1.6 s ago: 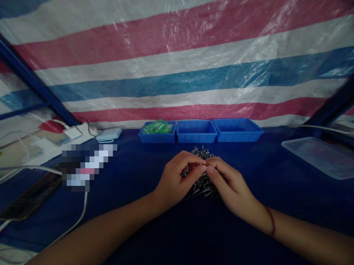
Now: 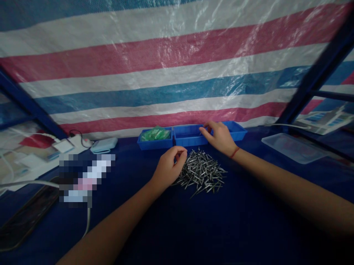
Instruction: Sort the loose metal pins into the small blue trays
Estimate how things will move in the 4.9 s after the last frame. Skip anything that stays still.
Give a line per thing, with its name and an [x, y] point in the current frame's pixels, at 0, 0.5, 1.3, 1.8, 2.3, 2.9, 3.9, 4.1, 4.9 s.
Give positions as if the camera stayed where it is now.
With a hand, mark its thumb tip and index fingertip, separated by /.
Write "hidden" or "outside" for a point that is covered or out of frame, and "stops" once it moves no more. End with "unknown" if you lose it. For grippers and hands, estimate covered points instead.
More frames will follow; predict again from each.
metal pin: hidden hidden hidden hidden [206, 159] [206, 160] [209, 162] [210, 145] hidden
left hand: [184, 154]/[188, 154] [191, 162]/[195, 161] [196, 161]/[196, 162] [194, 162]/[197, 162] [202, 162]/[201, 157] [202, 163]/[203, 160] [203, 168]/[207, 159] [195, 161]/[197, 151] [194, 144]/[199, 145]
right hand: [201, 129]/[203, 131] [209, 156]/[205, 154] [210, 156]/[205, 156] [200, 160]/[201, 161] [209, 158]/[208, 164] [207, 164]/[204, 166] [215, 170]/[214, 173] [215, 148]/[213, 151] [216, 146]/[212, 146]

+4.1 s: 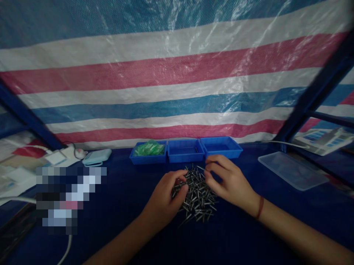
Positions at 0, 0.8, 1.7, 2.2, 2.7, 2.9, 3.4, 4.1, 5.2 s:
left hand: [185, 187]/[188, 175] [186, 164]/[192, 164] [193, 175]/[195, 177] [203, 175]/[206, 174] [205, 179]/[207, 179] [206, 179]/[207, 179] [205, 179]/[205, 177] [183, 173]/[189, 171] [186, 171]/[190, 171]
right hand: [206, 173]/[205, 176] [209, 168]/[205, 167] [210, 169]/[205, 167] [206, 176]/[206, 176] [211, 177]/[210, 176] [212, 177]/[209, 176] [210, 180]/[206, 182] [202, 163]/[201, 164] [202, 165]/[201, 168]

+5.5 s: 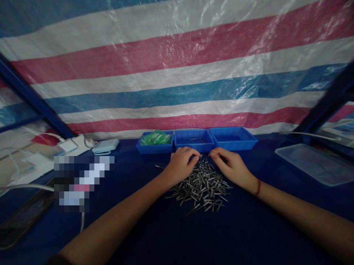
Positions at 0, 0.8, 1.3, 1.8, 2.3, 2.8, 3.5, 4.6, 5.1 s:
metal pin: [200, 156] [206, 161] [207, 163] [198, 138] hidden hidden hidden hidden hidden
left hand: [198, 157]/[201, 157] [204, 165]/[204, 164] [205, 164]/[205, 164] [187, 149]/[187, 144] [175, 158]/[179, 158] [172, 169]/[175, 172] [171, 179]/[169, 181] [198, 173]/[199, 172] [195, 171]/[198, 170]
right hand: [211, 155]/[210, 159] [209, 164]/[205, 162] [208, 166]/[203, 169] [205, 138]/[201, 137] [210, 158]/[204, 158] [210, 162]/[203, 161] [210, 162]/[203, 162] [202, 170]/[200, 172] [202, 171]/[197, 169]

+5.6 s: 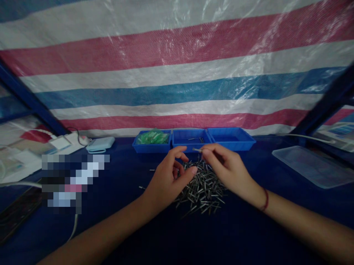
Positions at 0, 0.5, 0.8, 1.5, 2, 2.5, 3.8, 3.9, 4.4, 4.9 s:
metal pin: hidden hidden hidden hidden hidden hidden [197, 173] [199, 170] [200, 180] hidden
left hand: [192, 168]/[189, 152] [178, 174]/[183, 175] [169, 191]/[171, 195] [172, 189]/[170, 195] [172, 187]/[172, 192] [171, 182]/[173, 185] [193, 174]/[197, 174] [192, 172]/[195, 172] [192, 174]/[193, 182] [177, 161]/[180, 162]
right hand: [203, 152]/[199, 155] [211, 154]/[206, 149] [210, 157]/[206, 152] [210, 160]/[204, 154] [210, 161]/[204, 155] [210, 160]/[204, 155] [196, 178]/[194, 180] [198, 175]/[198, 173] [199, 184]/[201, 184] [193, 139]/[194, 140]

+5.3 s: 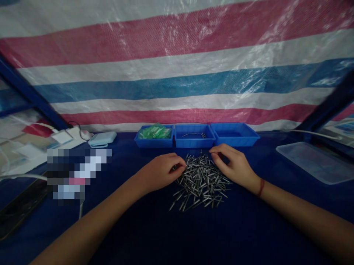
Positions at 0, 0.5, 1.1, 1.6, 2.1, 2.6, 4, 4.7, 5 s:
left hand: [184, 168]/[188, 169] [196, 173]/[198, 172] [193, 171]/[191, 173] [196, 166]/[198, 166] [205, 172]/[205, 169] [207, 171]/[205, 171] [186, 163]/[190, 164] [198, 166]/[199, 167] [205, 170]/[205, 170]
right hand: [215, 157]/[210, 157] [214, 157]/[208, 156] [214, 158]/[208, 156] [215, 159]/[208, 157] [208, 166]/[204, 168] [211, 166]/[210, 166] [209, 145]/[207, 141] [213, 167]/[206, 163] [210, 171]/[208, 170]

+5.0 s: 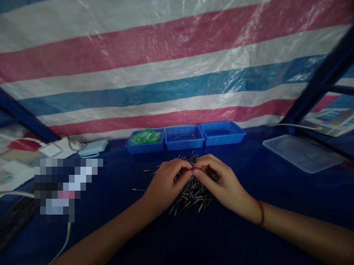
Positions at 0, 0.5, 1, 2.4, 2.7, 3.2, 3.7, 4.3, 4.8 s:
metal pin: hidden hidden hidden hidden hidden [180, 170] [193, 170] [190, 171] [189, 168]
left hand: [192, 172]/[193, 171] [193, 174]/[192, 175] [191, 173]/[191, 172] [183, 183]/[188, 182] [188, 190]/[189, 188] [185, 172]/[187, 174] [190, 174]/[191, 171] [191, 175]/[191, 173] [188, 171]/[189, 170]
right hand: [195, 172]/[194, 171] [197, 172]/[198, 174] [199, 172]/[199, 174] [202, 157]/[198, 156] [202, 159]/[198, 157] [202, 161]/[197, 162] [196, 172]/[194, 176] [192, 175]/[190, 173] [196, 169]/[191, 168]

